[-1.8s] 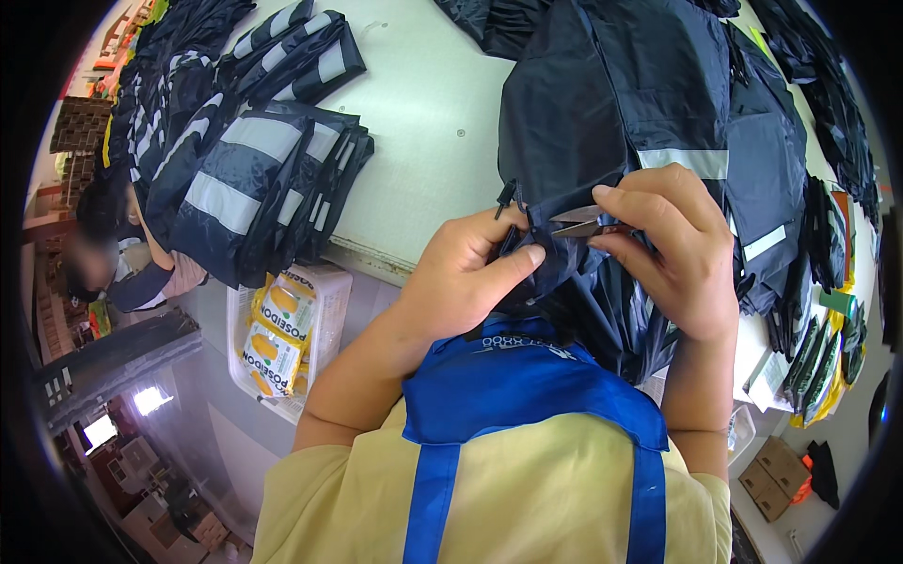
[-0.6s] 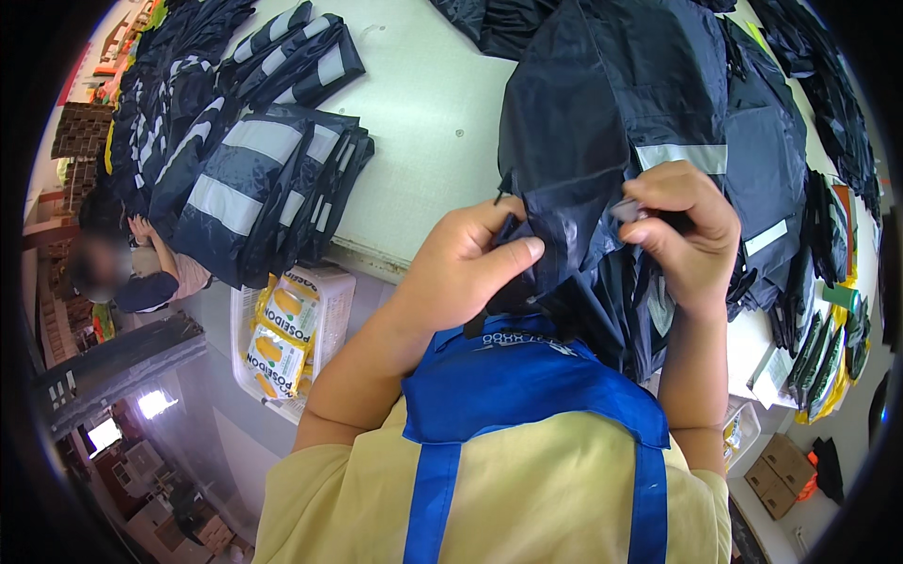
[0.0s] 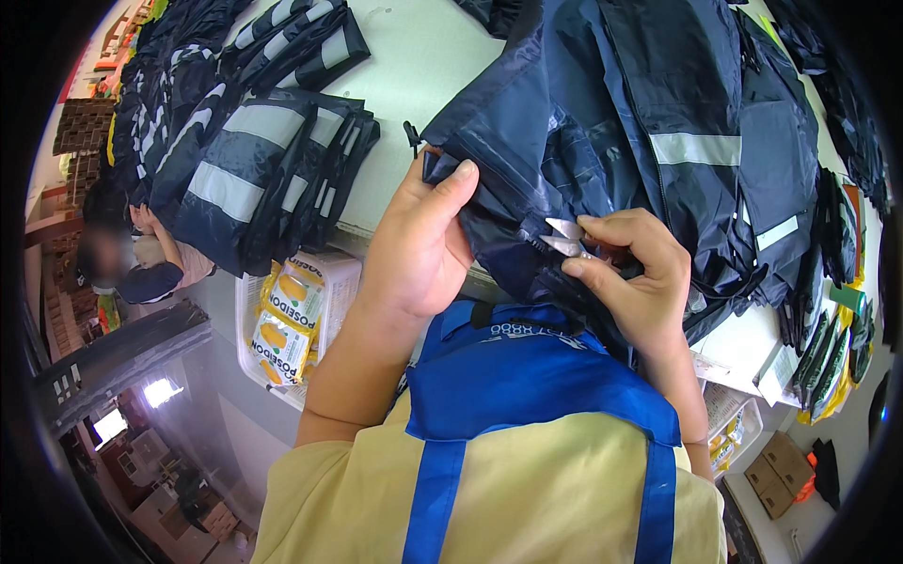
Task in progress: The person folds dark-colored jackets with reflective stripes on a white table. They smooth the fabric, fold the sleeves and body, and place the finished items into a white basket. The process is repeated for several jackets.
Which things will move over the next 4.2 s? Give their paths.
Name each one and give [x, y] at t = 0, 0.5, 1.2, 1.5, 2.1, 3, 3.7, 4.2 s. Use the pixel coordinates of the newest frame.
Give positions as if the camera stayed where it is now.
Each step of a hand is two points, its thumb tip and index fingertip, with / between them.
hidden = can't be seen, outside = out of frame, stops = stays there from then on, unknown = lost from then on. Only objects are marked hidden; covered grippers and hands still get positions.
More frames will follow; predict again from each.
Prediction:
navy jacket with reflective stripes: [600, 148] [604, 152] [597, 153] [624, 150] [638, 139] [585, 155] [531, 139] [545, 145]
metal thread snips: [573, 240] [571, 245] hidden hidden [816, 265] hidden hidden hidden
left hand: [457, 160]/[488, 129] [479, 185]/[488, 148] [344, 146]/[338, 126] [427, 155]/[391, 105] [643, 118]/[633, 107] [577, 216]/[582, 169] [519, 194]/[501, 174] [435, 206]/[429, 193]
right hand: [566, 266]/[586, 227] [571, 233]/[570, 219] [782, 236]/[787, 241] [804, 252]/[821, 267] [637, 207]/[642, 199] [519, 69]/[472, 15] [544, 161]/[540, 152] [513, 152]/[507, 147]

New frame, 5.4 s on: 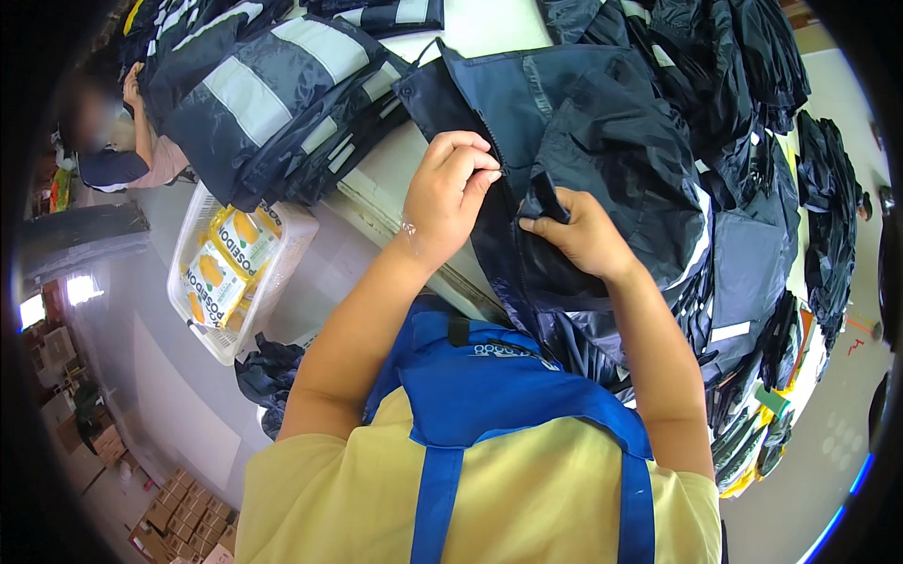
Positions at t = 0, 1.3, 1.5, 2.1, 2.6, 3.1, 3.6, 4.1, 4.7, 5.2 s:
navy jacket with reflective stripes: [586, 190] [640, 237] [645, 240] [664, 236] [669, 248] [694, 279] [701, 252] [689, 292] [679, 280] [576, 228]
metal thread snips: [737, 377] [737, 377] [737, 377] [737, 377] [737, 377] [737, 377] [718, 379] [745, 359] [682, 319] [731, 375]
left hand: [489, 170]/[488, 166] [588, 229]/[600, 226] [588, 230]/[602, 228] [603, 313]/[602, 291] [650, 266]/[653, 251] [645, 246]/[647, 238] [660, 266]/[666, 258] [652, 316]/[686, 270] [647, 334]/[685, 260] [380, 110]/[385, 80]
right hand: [523, 225]/[536, 222] [620, 249]/[615, 232] [617, 247]/[617, 232] [642, 256]/[645, 238] [678, 269]/[658, 271] [737, 344]/[744, 341] [715, 378]/[709, 381] [738, 379]/[744, 349] [672, 338]/[709, 326] [726, 378]/[725, 374]

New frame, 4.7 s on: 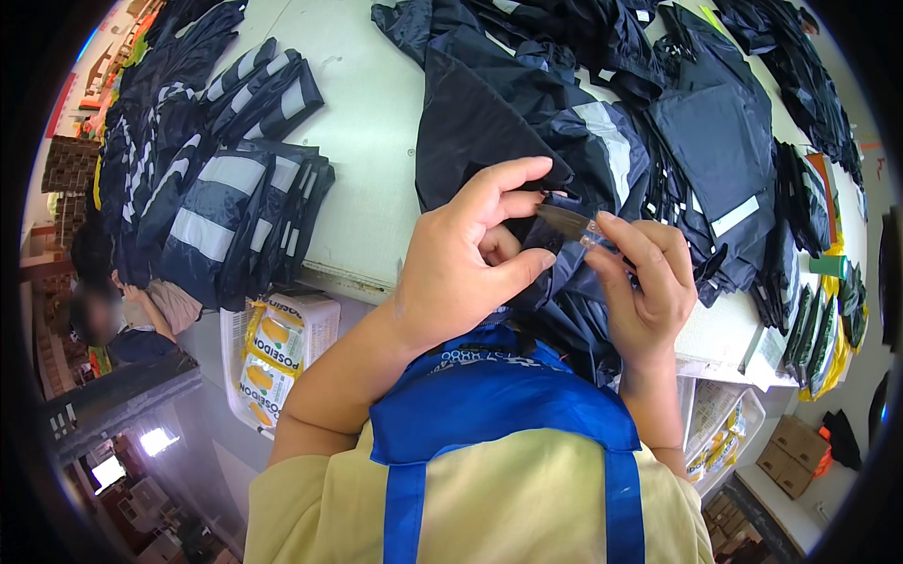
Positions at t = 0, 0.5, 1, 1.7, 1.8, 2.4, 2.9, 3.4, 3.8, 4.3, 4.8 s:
navy jacket with reflective stripes: [543, 190] [508, 202] [532, 194] [542, 171] [543, 171] [561, 191] [525, 177] [523, 207] stops
metal thread snips: [576, 227] [766, 262] [750, 273] stops
left hand: [543, 262]/[538, 167] [283, 198]/[276, 175] [334, 190]/[305, 122] [314, 87]/[318, 26] [282, 87]/[259, 33] [391, 115]/[403, 23] [291, 50]/outside [311, 145]/[312, 99] [540, 304]/[553, 290] [550, 279]/[547, 273] [513, 262]/[514, 249]
right hand: [589, 253]/[608, 216] [760, 268]/[759, 265] [659, 320]/[665, 255] [661, 298]/[700, 283] [713, 314]/[742, 286] [463, 167]/[465, 196] [657, 279]/[665, 303] [629, 353]/[647, 329] [633, 335]/[640, 326] [620, 322]/[626, 323] [660, 327]/[667, 329]

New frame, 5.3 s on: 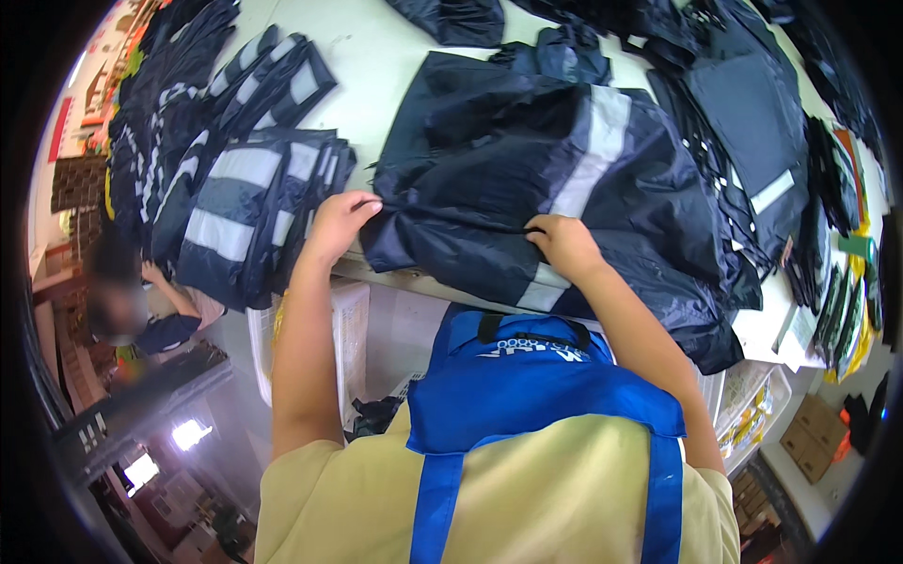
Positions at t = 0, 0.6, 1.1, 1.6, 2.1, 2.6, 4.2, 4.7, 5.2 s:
navy jacket with reflective stripes: [550, 190] [539, 184] [541, 179] [538, 185] [520, 192] [568, 177] [635, 190] stops
metal thread snips: [786, 252] [786, 252] [786, 252] [786, 252] [786, 252] [786, 252] [722, 247] [708, 245] [764, 248]
left hand: [377, 209]/[377, 208] [406, 201]/[407, 195] [401, 205]/[397, 197] [444, 120]/[438, 126] [351, 167]/[327, 125] [570, 129]/[584, 130] [673, 200]/[674, 189] [672, 206]/[675, 196] [659, 205]/[673, 188]
right hand: [531, 236]/[531, 220] [543, 236]/[553, 230] [543, 239]/[551, 234] [637, 147]/[642, 142] [600, 102]/[598, 102] [657, 175]/[651, 152] [714, 254]/[715, 233] [687, 261]/[706, 235] [764, 246]/[738, 224]

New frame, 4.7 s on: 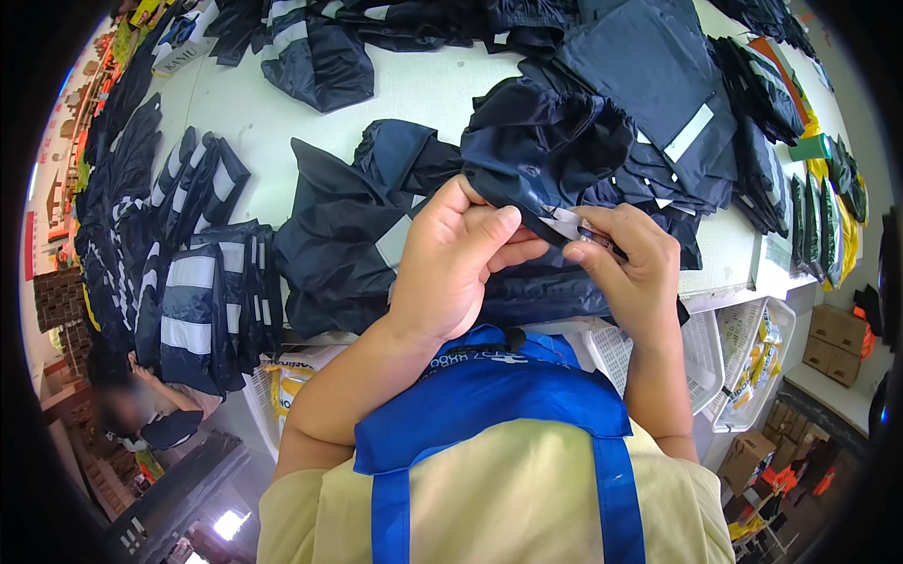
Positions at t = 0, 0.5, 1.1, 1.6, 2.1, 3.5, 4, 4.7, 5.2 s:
navy jacket with reflective stripes: [473, 211] [466, 213] [454, 234] [499, 238] [487, 237] [411, 238] [418, 250] [478, 234] [481, 230]
metal thread snips: [578, 228] [659, 205] [581, 251] [568, 250] [721, 224] hidden hidden hidden hidden
left hand: [507, 209]/[515, 195] [494, 213]/[507, 190] [463, 285]/[454, 278] [417, 204]/[434, 178] [330, 125]/[298, 79] [220, 237]/[222, 225] [297, 324]/[295, 305] [241, 229]/[261, 215] [265, 211]/[271, 201]
right hand: [561, 253]/[577, 218] [658, 202]/[622, 190] [555, 255]/[559, 235] [514, 290]/[543, 274] [712, 222]/[708, 225] [753, 173]/[750, 142] [660, 293]/[654, 268] [785, 226]/[764, 206] [754, 197]/[756, 186]

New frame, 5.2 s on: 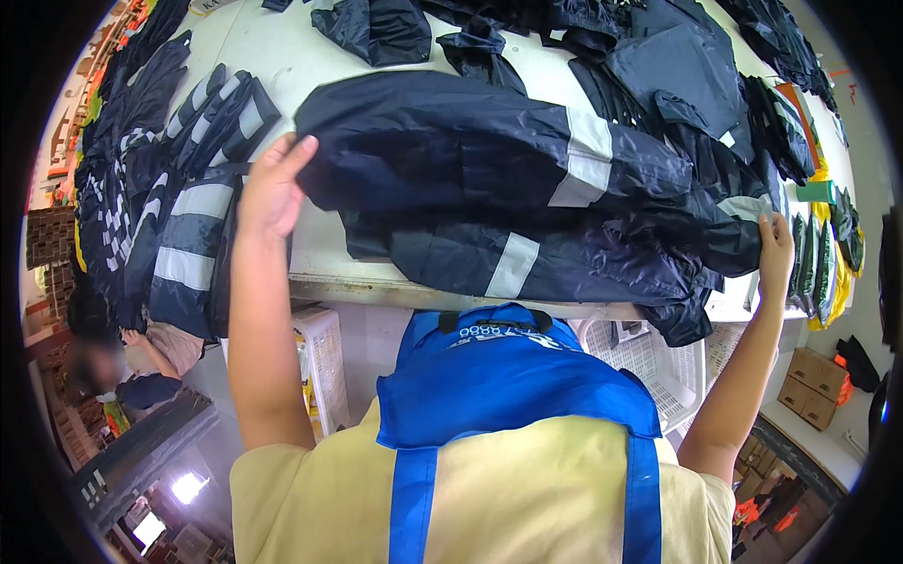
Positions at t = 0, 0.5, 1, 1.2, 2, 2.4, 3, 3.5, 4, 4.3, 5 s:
navy jacket with reflective stripes: [529, 197] [533, 122] hidden [534, 72] [506, 183] [501, 189] [504, 175] [498, 178] [474, 168] [458, 169] [551, 137]
left hand: [308, 142]/[315, 134] outside unknown

